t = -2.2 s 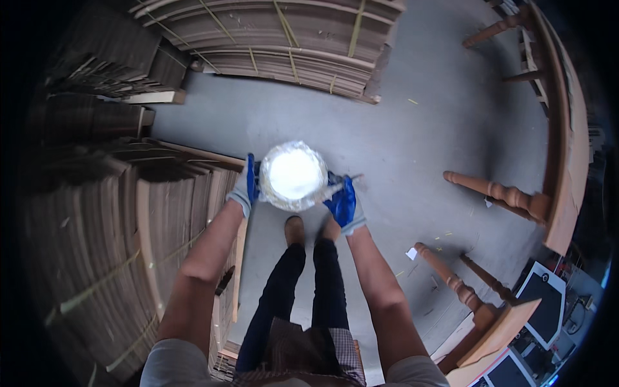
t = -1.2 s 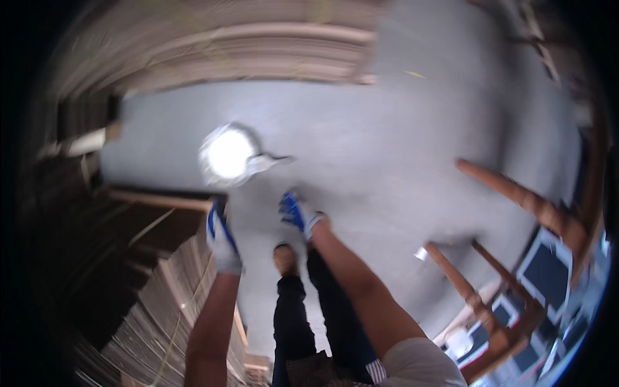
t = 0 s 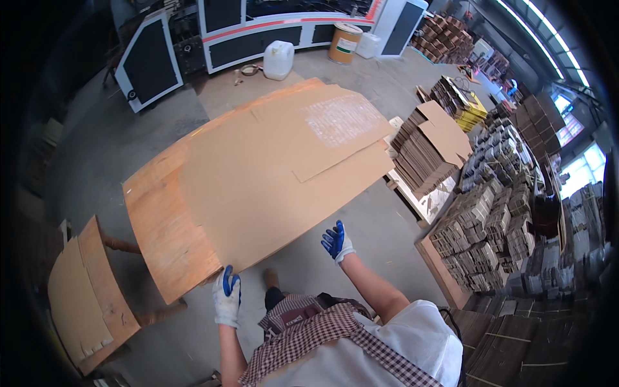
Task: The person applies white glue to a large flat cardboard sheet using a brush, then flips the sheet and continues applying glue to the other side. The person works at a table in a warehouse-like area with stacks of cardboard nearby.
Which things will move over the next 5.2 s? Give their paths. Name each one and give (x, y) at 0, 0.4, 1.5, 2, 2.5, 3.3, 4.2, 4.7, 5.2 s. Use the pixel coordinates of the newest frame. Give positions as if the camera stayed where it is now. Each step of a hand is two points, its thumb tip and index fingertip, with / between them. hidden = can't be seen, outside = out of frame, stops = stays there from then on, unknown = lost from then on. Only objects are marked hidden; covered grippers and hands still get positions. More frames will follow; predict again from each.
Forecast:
fanned stack of glued cardboard sheets: (290, 169) (290, 169) (325, 147) (324, 143) (325, 136) (321, 107) (317, 107) (327, 109) (324, 109)
single die-cut cardboard sheet: (251, 189) (251, 189) (283, 165) (274, 165) (274, 168) (286, 153) (311, 145) (316, 155) (310, 154)
left hand: (239, 281)/(231, 270) (264, 180)/(258, 174) (303, 151)/(303, 138) (301, 150)/(301, 138) (301, 149)/(304, 137) (306, 128)/(302, 116) (313, 110)/(305, 104) (248, 120)/(225, 124) (248, 125)/(229, 128)
right hand: (339, 222)/(333, 228) (357, 212)/(352, 213) (398, 189)/(370, 183) (377, 190)/(362, 188) unknown

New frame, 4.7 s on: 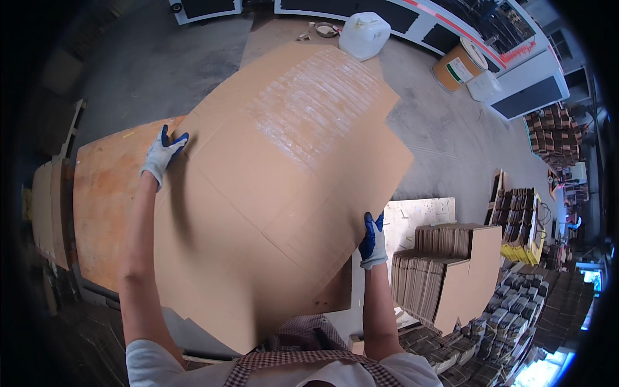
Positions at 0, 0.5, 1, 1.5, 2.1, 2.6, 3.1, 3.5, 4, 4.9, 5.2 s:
fanned stack of glued cardboard sheets: (280, 193) (284, 187) (285, 189) (288, 197) (289, 202) (296, 214) (318, 165) stops
single die-cut cardboard sheet: (247, 232) (247, 222) (255, 227) (290, 254) (294, 271) (284, 303) (272, 326) (256, 384) (125, 376) (119, 246) (84, 271)
left hand: (184, 139)/(167, 128) (194, 139)/(181, 128) (192, 149)/(179, 139) (190, 197)/(174, 199) (190, 208)/(171, 202) (183, 285)/(155, 288) (214, 336)/(218, 333) outside (210, 386)/(207, 373) (109, 323)/(105, 318) (77, 275)/(71, 270)
right hand: (368, 214)/(373, 200) (362, 218)/(375, 203) (367, 214)/(378, 199) (381, 190)/(386, 171) (390, 180)/(393, 168) (375, 324)/(376, 315) (344, 343)/(338, 345) (365, 359)/(353, 356) (206, 342)/(204, 327) (139, 198)/(141, 179) (98, 245)/(93, 229)

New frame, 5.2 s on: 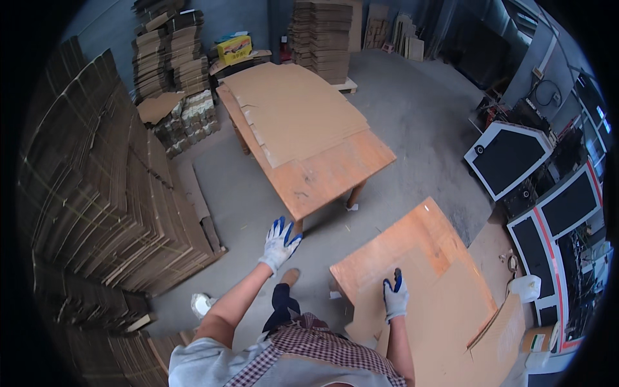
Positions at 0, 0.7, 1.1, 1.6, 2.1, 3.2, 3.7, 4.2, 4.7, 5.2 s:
plastic-lined bowl of white glue: (201, 305) (201, 305) (201, 305) (201, 305) (201, 306) (184, 163) (165, 109) (179, 89) (199, 69) (229, 55)
glue brush: (216, 301) (216, 301) (216, 301) (216, 301) (215, 303) (206, 164) (214, 79) (215, 60) (235, 56) (245, 55)
single die-cut cardboard sheet: (426, 324) (388, 275) (388, 275) hidden hidden hidden hidden hidden hidden hidden
left hand: (298, 240)/(291, 221) (289, 244)/(287, 240) (229, 319)/(234, 324) (211, 328)/(217, 330) (212, 322)/(212, 321) (183, 193)/(185, 190) (161, 129)/(161, 129) (170, 103)/(172, 103) (190, 79)/(191, 78) (219, 60)/(222, 60)
right hand: (386, 283)/(399, 270) (322, 273)/(329, 267) (269, 285)/(269, 282) (225, 301)/(227, 308) (221, 300)/(222, 301) (226, 160)/(222, 162) (230, 78)/(229, 78) (226, 63)/(227, 63) (239, 59)/(244, 60) (242, 60)/(249, 62)

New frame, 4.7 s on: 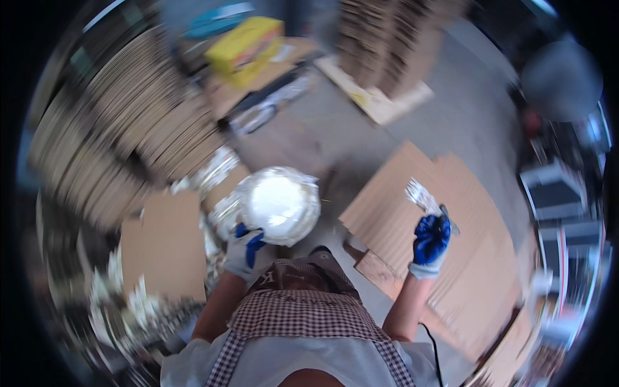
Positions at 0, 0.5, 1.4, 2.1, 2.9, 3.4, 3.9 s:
plastic-lined bowl of white glue: (279, 205) (341, 133) (425, 107) (488, 142) (483, 155) (478, 154) (481, 162)
glue brush: (427, 202) (452, 207) (431, 100) (474, 158) (461, 149) (466, 140) (461, 137)
left hand: (260, 231)/(260, 223) (306, 139)/(309, 135) (401, 95)/(403, 99) (474, 131)/(474, 134) (478, 149)/(477, 154) (476, 151)/(475, 156) (479, 159)/(479, 163)
right hand: (446, 222)/(442, 206) (456, 229)/(457, 221) (418, 103)/(425, 109) (463, 173)/(465, 168) (448, 153)/(451, 148) (453, 140)/(457, 141) (447, 135)/(454, 137)

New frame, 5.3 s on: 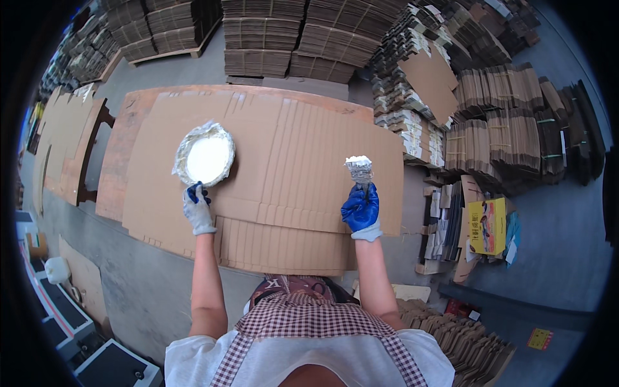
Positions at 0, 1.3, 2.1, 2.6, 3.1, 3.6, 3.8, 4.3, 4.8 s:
plastic-lined bowl of white glue: (205, 156) (200, 134) stops
glue brush: (361, 174) (320, 153) (316, 152) (314, 150) (304, 137) (287, 120) (277, 137) (377, 181) (405, 203)
left hand: (198, 186)/(199, 188) (271, 180)/(263, 160) unknown
right hand: (371, 183)/(362, 183) (342, 159)/(332, 161) (339, 159)/(330, 159) (337, 156)/(329, 155) (322, 140)/(318, 136) (289, 125)/(294, 122) (280, 144)/(289, 135) (374, 183)/(383, 180) (401, 203)/(410, 203)

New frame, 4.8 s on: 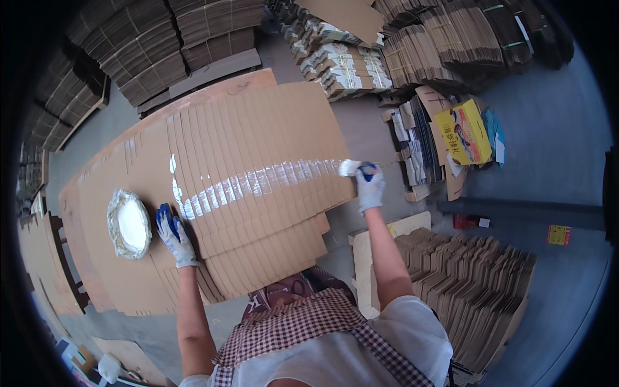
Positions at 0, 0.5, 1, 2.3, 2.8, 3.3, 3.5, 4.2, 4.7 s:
glue brush: (356, 169) (290, 159) (268, 148) (312, 147) (324, 156) (349, 163) (326, 181) (331, 167) (234, 214)
left hand: (178, 222)/(169, 208) (287, 238)/(288, 217) unknown
right hand: (351, 171)/(362, 166) (295, 167)/(302, 156) (281, 137)/(280, 135) (319, 152)/(314, 137) (326, 171)/(323, 158) (344, 178)/(344, 164) (333, 196)/(329, 182) (337, 174)/(336, 162) (235, 221)/(238, 206)

